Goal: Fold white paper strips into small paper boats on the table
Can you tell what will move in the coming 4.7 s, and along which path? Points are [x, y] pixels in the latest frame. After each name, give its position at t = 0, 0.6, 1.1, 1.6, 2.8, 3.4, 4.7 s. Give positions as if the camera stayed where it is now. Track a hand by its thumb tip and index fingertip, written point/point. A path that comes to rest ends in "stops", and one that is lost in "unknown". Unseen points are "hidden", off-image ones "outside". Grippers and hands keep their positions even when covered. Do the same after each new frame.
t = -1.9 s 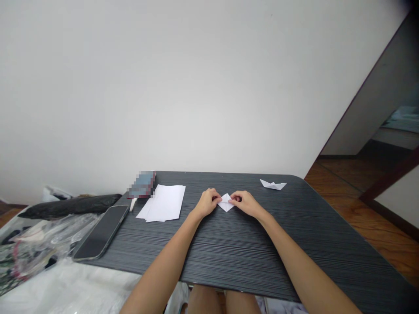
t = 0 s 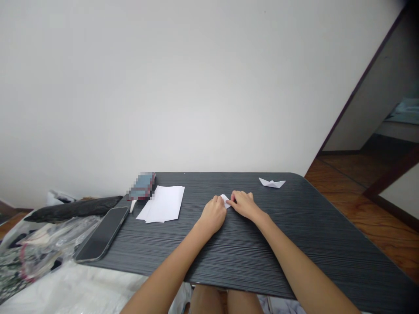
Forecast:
left hand: [223, 209]/[225, 209] [220, 203]/[221, 200] [222, 198]/[224, 201] [223, 198]/[222, 195] [223, 200]/[220, 189] [230, 214]/[232, 199] [221, 195]/[223, 194]
right hand: [228, 201]/[233, 203] [227, 201]/[226, 202] [225, 198]/[227, 200] [224, 196]/[230, 197] [226, 198]/[230, 201] [229, 194]/[232, 190] [230, 195]/[223, 192]

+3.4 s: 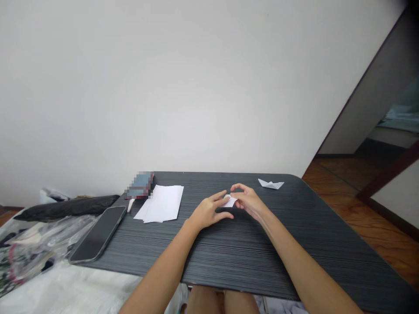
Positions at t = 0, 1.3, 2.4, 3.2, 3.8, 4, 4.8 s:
left hand: [230, 215]/[232, 200] [222, 195]/[223, 194] [224, 197]/[223, 207] [219, 199]/[223, 200] [219, 198]/[222, 203] [219, 198]/[224, 203] [226, 205]/[226, 198]
right hand: [230, 194]/[232, 191] [230, 195]/[223, 192] [232, 198]/[228, 199] [229, 196]/[223, 195] [227, 193]/[225, 198] [224, 195]/[223, 198] [223, 201]/[220, 194]

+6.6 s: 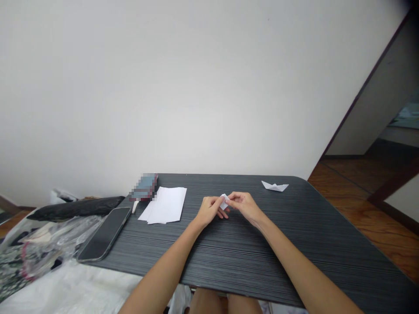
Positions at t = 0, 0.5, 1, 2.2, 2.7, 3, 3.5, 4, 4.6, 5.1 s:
left hand: [225, 197]/[229, 207] [233, 207]/[233, 209] [224, 200]/[225, 201] [226, 212]/[226, 198] [224, 209]/[227, 199] [224, 207]/[225, 201] [223, 199]/[221, 198] [225, 200]/[224, 195] [223, 198]/[228, 194] [217, 196]/[222, 189]
right hand: [225, 201]/[226, 203] [228, 197]/[227, 200] [224, 200]/[221, 199] [231, 207]/[226, 202] [231, 204]/[224, 202] [231, 201]/[228, 204] [230, 198]/[233, 199] [229, 199]/[234, 201] [232, 194]/[230, 198] [232, 192]/[231, 197]

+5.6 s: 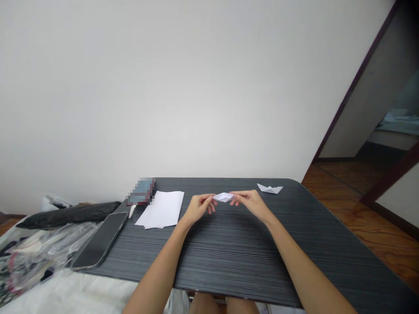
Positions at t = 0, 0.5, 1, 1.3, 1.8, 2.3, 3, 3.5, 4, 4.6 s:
white folded paper boat: [223, 197] [250, 184] [259, 206] [264, 205] [262, 198] [282, 199] stops
white paper sheet: [165, 208] [165, 208] [164, 209] [165, 208] [164, 208] [182, 180] [217, 205] [227, 206] [221, 200] [231, 213]
left hand: [213, 197]/[219, 197] [192, 191]/[194, 188] [181, 202]/[178, 198] [179, 197]/[178, 197] [175, 197]/[176, 200] [179, 184]/[180, 181] [208, 195]/[209, 196] [212, 196]/[214, 197] [208, 193]/[209, 193] [213, 199]/[221, 202]
right hand: [233, 195]/[228, 193] [260, 184]/[257, 182] [266, 189]/[259, 188] [243, 204]/[238, 205] [260, 193]/[256, 193] [264, 183]/[260, 178] [226, 198]/[224, 199] [225, 199]/[222, 199] [231, 195]/[230, 195] [235, 197]/[235, 200]

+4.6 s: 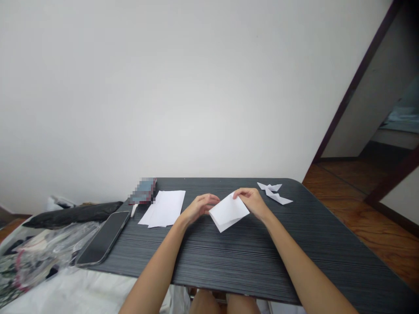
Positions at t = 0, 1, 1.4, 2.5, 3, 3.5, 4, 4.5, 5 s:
white paper sheet: [229, 211] [225, 217] [228, 216] [214, 226] [217, 217] [217, 219] [218, 219] [219, 218] [221, 215]
left hand: [212, 198]/[220, 201] [222, 199]/[229, 206] [222, 200]/[226, 203] [211, 200]/[211, 201] [216, 198]/[217, 199] [216, 199]/[218, 200] stops
right hand: [235, 196]/[234, 199] [228, 201]/[227, 202] [230, 199]/[230, 199] [231, 220]/[227, 222] [222, 203]/[220, 208] [222, 203]/[222, 209] [223, 202]/[223, 210] [223, 200]/[223, 208] [224, 198]/[224, 204]

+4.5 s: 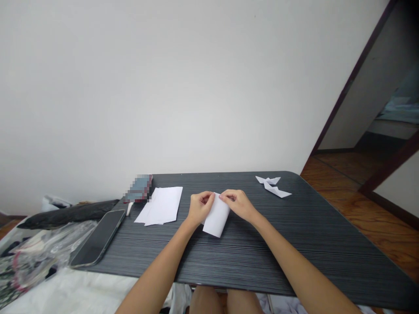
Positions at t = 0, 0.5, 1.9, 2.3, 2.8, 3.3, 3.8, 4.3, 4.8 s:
white paper sheet: [217, 215] [219, 212] [217, 213] [217, 208] [217, 207] [212, 204] [208, 196] [218, 214] [211, 193]
left hand: [215, 195]/[217, 199] [214, 195]/[218, 199] [212, 194]/[214, 199] [209, 191]/[212, 193] [207, 191]/[210, 192] [201, 188]/[204, 189] [193, 184]/[196, 185] [216, 199]/[219, 196] [199, 185]/[202, 190]
right hand: [221, 196]/[221, 204] [222, 194]/[222, 200] [225, 199]/[229, 203] [225, 192]/[224, 193] [221, 196]/[220, 201] [217, 211]/[217, 215] [223, 192]/[217, 198] [222, 201]/[220, 206] [234, 181]/[226, 190]

